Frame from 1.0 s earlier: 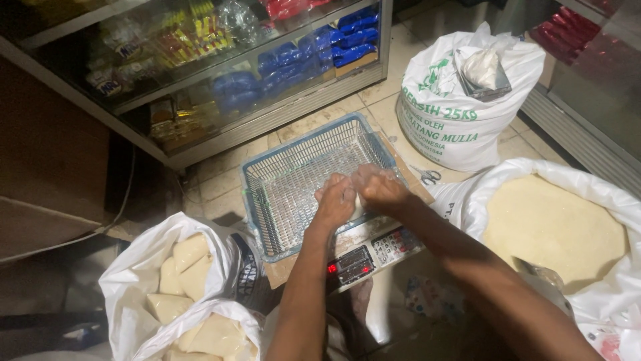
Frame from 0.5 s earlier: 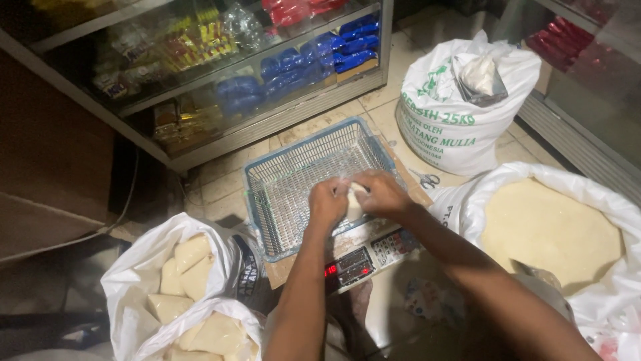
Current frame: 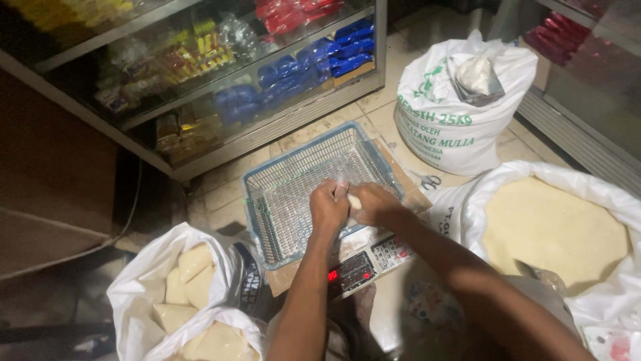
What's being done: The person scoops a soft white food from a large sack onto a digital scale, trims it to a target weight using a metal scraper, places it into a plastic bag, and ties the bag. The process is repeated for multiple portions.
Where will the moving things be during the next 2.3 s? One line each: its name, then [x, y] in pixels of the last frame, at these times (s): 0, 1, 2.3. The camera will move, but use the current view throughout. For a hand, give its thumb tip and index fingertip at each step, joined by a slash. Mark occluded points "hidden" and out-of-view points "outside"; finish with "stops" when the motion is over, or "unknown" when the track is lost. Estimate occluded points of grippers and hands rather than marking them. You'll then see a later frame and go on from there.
small plastic bag of cream-colored food: [354, 203] [340, 192] outside
left hand: [345, 185]/[345, 191] [345, 215]/[332, 190] outside
right hand: [343, 211]/[346, 201] [342, 178]/[344, 167] outside

